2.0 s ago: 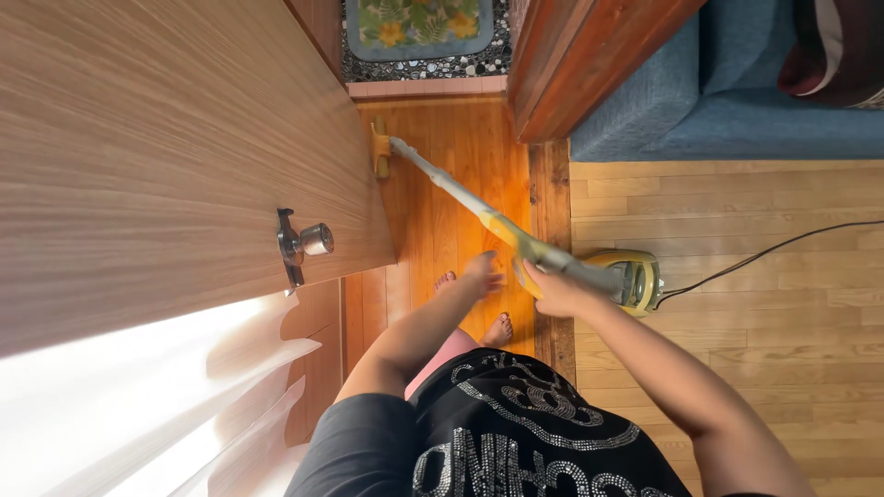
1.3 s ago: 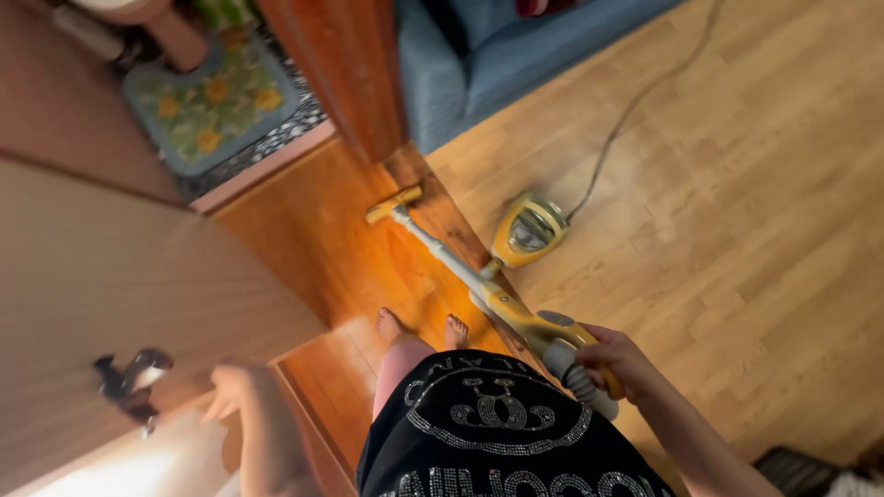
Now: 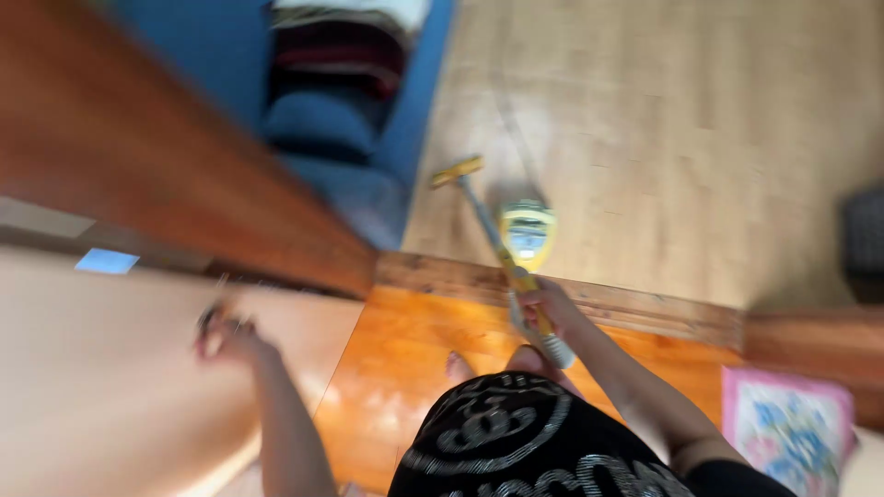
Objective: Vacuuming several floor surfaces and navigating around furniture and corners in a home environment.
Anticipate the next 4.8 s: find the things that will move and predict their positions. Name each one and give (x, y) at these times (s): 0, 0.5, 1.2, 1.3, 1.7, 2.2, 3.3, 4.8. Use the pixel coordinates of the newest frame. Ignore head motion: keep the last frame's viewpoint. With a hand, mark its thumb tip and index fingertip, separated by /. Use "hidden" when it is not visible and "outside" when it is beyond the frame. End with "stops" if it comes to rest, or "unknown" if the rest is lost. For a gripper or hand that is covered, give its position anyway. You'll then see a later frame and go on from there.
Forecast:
yellow and grey vacuum cleaner: (506, 260) (486, 246) (546, 254) (571, 254) (622, 239) (592, 187) (723, 26) outside
light wooden door: (166, 366) outside (245, 305) (245, 305) (245, 305) hidden hidden hidden
left hand: (220, 313)/(206, 329) (181, 283)/(161, 311) (401, 281)/(382, 277) (467, 278)/(452, 263) (580, 278)/(572, 260) (507, 192)/(506, 190) (692, 65)/(713, 46) outside
right hand: (521, 299)/(516, 287) (523, 282)/(519, 280) (626, 316)/(608, 299) (655, 333)/(632, 306) (618, 325)/(634, 287) (578, 256)/(601, 244) (773, 47)/(774, 48) outside

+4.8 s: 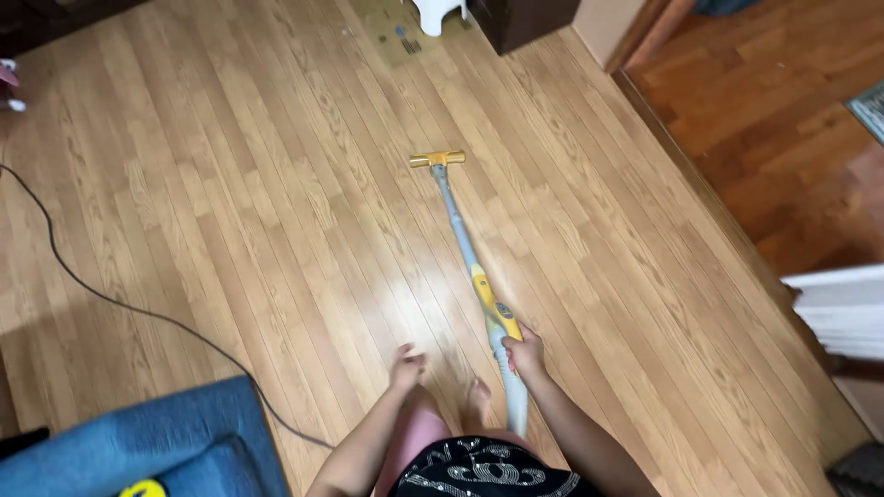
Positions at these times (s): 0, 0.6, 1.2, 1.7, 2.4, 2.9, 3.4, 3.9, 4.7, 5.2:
yellow and grey vacuum cleaner: (477, 273) (437, 140) (431, 68) (396, 47) (403, 6) (425, 71) (418, 93) (442, 121) (430, 83) (430, 83)
white plastic stool: (438, 12) (438, 12) (438, 12) (438, 12) (438, 12) (438, 12) (438, 12) (438, 12) (399, 7) (420, 20)
flattened cardboard box: (401, 30) (401, 30) (401, 30) (401, 30) (401, 30) (401, 30) (401, 30) (403, 15) outside outside
left hand: (424, 355)/(412, 344) (360, 235)/(349, 226) (419, 111)/(419, 100) (383, 71)/(389, 67) (408, 66)/(412, 88) (355, 41)/(355, 51) (371, 71)/(372, 78) (382, 64)/(383, 73) (305, 15)/(304, 18) outside
right hand: (502, 338)/(505, 314) (458, 181)/(460, 177) (450, 90)/(455, 81) (376, 68)/(389, 70) outside/(380, 8) (357, 89)/(367, 95) (353, 105)/(356, 110) (380, 131)/(386, 135) (376, 1)/(402, 1) outside/(423, 8)

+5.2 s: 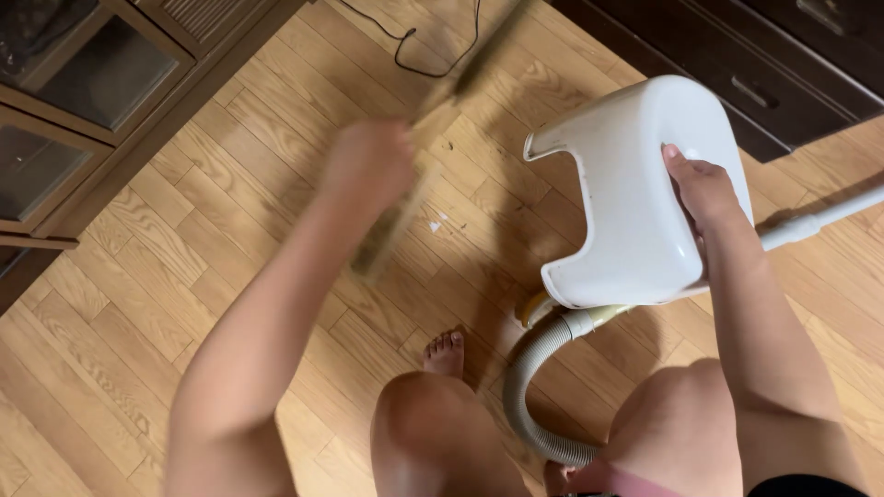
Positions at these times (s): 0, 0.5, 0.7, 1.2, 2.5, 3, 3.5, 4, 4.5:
yellow and grey vacuum cleaner: (670, 287) (670, 287) (670, 287) (670, 287) outside outside outside (624, 419) (786, 347)
white plastic stool: (646, 191) (501, 199) (359, 256) (246, 451) (273, 469) stops
flattened cardboard box: (435, 117) (170, 230) (169, 370) (296, 484) stops
left hand: (404, 145)/(397, 165) (65, 253)/(23, 229) (118, 466)/(101, 461) (343, 377)/(326, 356) outside outside outside outside outside
right hand: (667, 145)/(663, 169) (477, 215)/(509, 179) (336, 306)/(343, 247) (302, 388)/(287, 356) outside unknown

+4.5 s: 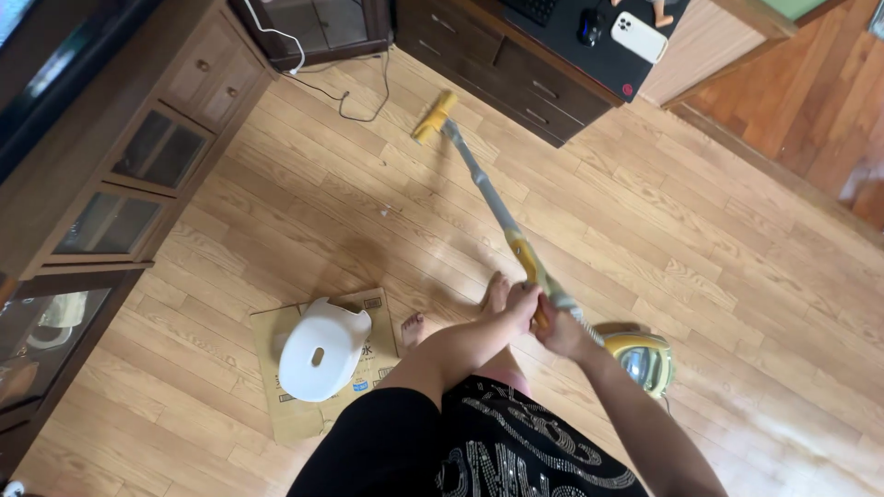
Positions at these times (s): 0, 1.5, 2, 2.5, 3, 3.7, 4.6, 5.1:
yellow and grey vacuum cleaner: (514, 237) (458, 177) (431, 153) (430, 157) (445, 163) (416, 167) (473, 271) (370, 210)
left hand: (539, 287)/(538, 289) (494, 212)/(493, 221) (475, 181)/(470, 193) (478, 185)/(469, 196) (493, 194)/(476, 201) (460, 207)/(445, 214) (563, 318)/(531, 305) (424, 232)/(405, 229)
right hand: (534, 326)/(536, 288) (511, 241)/(503, 223) (483, 201)/(479, 195) (484, 208)/(476, 200) (493, 218)/(488, 201) (461, 231)/(455, 214) (578, 362)/(570, 316) (422, 262)/(417, 248)

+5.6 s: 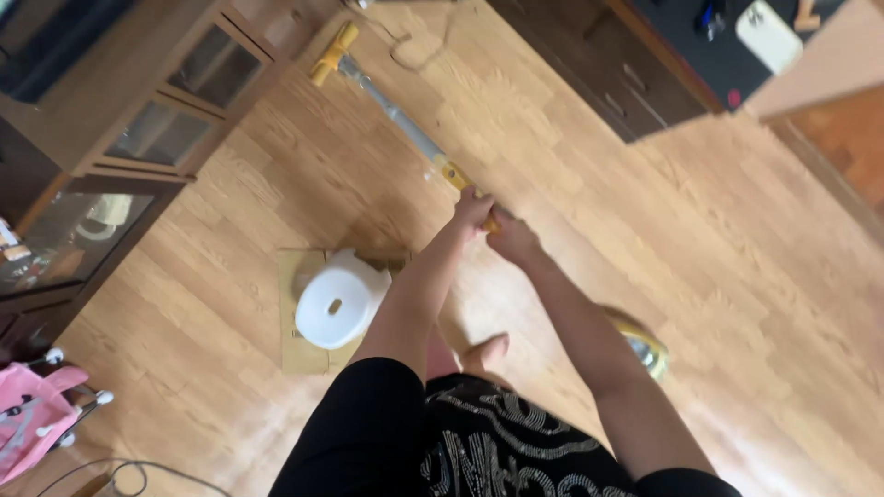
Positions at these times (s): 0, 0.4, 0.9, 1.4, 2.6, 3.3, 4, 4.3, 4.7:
yellow and grey vacuum cleaner: (441, 163) (513, 304) (538, 340) (524, 381) (530, 251) (538, 224) (535, 210) (510, 237) (501, 330)
left hand: (492, 196)/(477, 187) (577, 365)/(563, 361) (597, 394)/(573, 380) (592, 438)/(577, 425) (543, 308)/(524, 293) (559, 294)/(545, 295) (565, 272)/(549, 287) (525, 298)/(519, 308) (500, 397)/(486, 395)
right hand: (494, 241)/(489, 218) (569, 410)/(570, 382) (598, 461)/(596, 415) outside/(592, 462) (527, 332)/(532, 309) (550, 319)/(556, 302) (553, 286)/(560, 270) (503, 314)/(508, 303) (476, 421)/(486, 404)

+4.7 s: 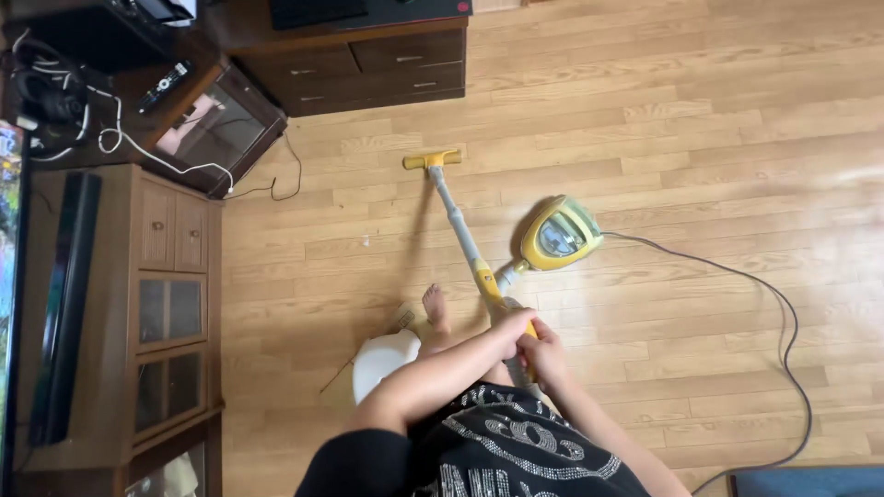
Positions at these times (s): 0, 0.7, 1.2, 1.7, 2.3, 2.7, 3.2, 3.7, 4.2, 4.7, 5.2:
yellow and grey vacuum cleaner: (479, 268) (446, 222) (466, 225) (467, 221) (408, 196) (357, 115) (318, 61) (323, 67) (322, 87) (342, 110) (409, 175)
left hand: (536, 314)/(532, 326) (480, 269)/(466, 265) (512, 257)/(514, 263) (480, 234)/(478, 251) (444, 203)/(430, 201) (398, 124)/(397, 126) (366, 75)/(369, 80) (372, 85)/(373, 91) (369, 104)/(369, 110) (392, 128)/(379, 132) (450, 195)/(428, 192)
right hand: (517, 337)/(515, 319) (459, 289)/(461, 277) (489, 287)/(490, 267) (503, 293)/(508, 257) (507, 312)/(495, 252) (416, 204)/(411, 146) (358, 118)/(349, 70) (366, 118)/(368, 81) (369, 155)/(370, 112) (434, 196)/(432, 147) (521, 291)/(513, 236)

